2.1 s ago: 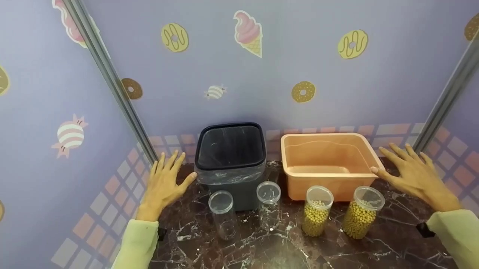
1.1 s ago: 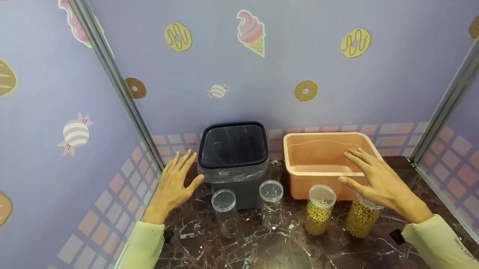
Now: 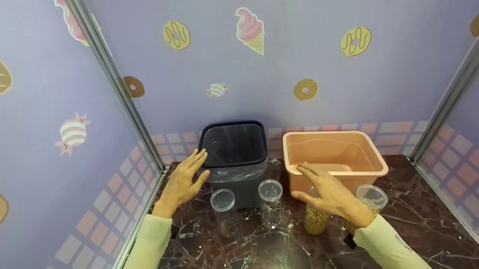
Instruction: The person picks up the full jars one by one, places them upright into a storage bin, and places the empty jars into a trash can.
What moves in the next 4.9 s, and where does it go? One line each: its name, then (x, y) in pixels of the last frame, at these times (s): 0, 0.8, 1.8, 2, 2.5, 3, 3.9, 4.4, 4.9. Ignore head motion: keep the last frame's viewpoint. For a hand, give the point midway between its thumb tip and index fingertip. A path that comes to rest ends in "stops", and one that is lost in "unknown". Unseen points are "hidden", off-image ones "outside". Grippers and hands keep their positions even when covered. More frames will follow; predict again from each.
empty clear plastic jar: (271, 203) (271, 203) (268, 199) (268, 197) (268, 196) (265, 187) (255, 150) (247, 126) (239, 131)
right hand: (293, 177) (269, 186) (263, 182) (262, 180) (260, 178) (257, 167) (249, 121) (242, 96) (234, 106)

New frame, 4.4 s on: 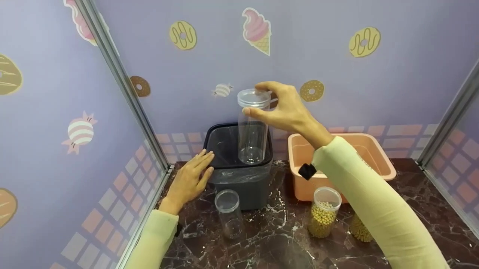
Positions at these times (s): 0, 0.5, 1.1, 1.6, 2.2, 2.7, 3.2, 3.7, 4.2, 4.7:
empty clear plastic jar: (253, 129) (245, 133) (241, 145) (240, 148) (238, 151) (238, 152) (227, 159) stops
right hand: (248, 97) (240, 107) (237, 130) (237, 134) (237, 140) (237, 141) (237, 138) (237, 147) (238, 168) (232, 186)

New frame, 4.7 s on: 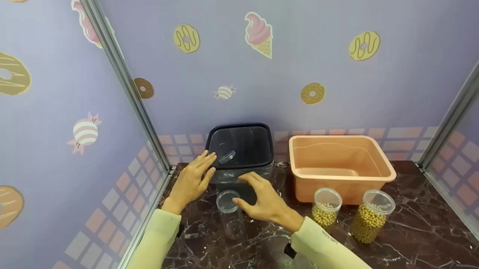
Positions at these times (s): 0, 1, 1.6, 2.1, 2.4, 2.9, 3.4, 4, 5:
empty clear plastic jar: (231, 215) (231, 214) (232, 213) (231, 214) (231, 212) (233, 204) (237, 180) (241, 149) (247, 140)
right hand: (234, 186) (227, 200) (226, 199) (223, 198) (223, 196) (225, 184) (231, 156) (235, 124) (242, 123)

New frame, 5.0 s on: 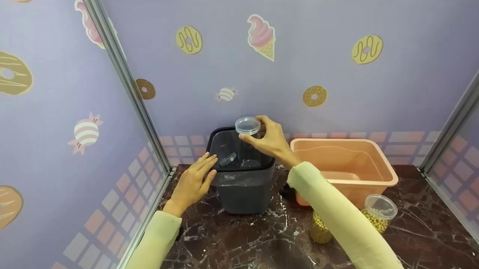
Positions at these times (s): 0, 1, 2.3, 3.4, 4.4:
left hand: (214, 162) (214, 162) (238, 168) (294, 184) (327, 200)
right hand: (244, 126) (244, 137) (312, 158) (380, 176) (378, 176)

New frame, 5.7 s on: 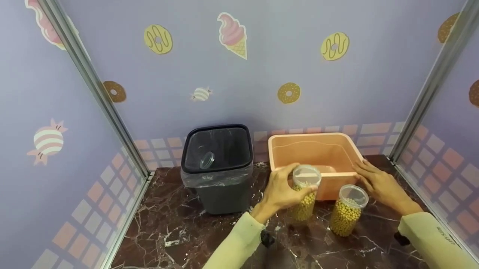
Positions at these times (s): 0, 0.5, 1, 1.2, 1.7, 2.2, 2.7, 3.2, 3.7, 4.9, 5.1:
clear jar of yellow beans: (304, 194) (304, 161) (301, 142) (301, 141) (294, 153) (294, 161) (293, 163) (290, 167) stops
left hand: (307, 174) (306, 136) (305, 120) (304, 120) (297, 135) (295, 146) (294, 148) (288, 145) (304, 148) (355, 193) (355, 194)

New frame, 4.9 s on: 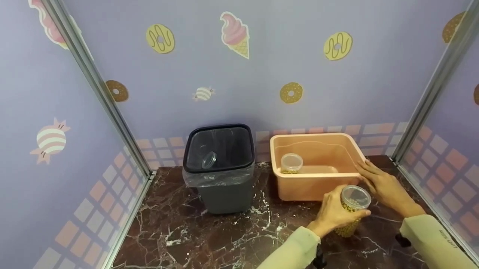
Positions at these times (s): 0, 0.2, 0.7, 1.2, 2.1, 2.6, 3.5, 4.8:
clear jar of yellow beans: (350, 212) (350, 212) (353, 211) (352, 191) (347, 148) (334, 146) (330, 159) (327, 164)
left hand: (357, 194) (358, 194) (362, 193) (362, 174) (355, 126) (342, 127) (333, 144) (331, 147)

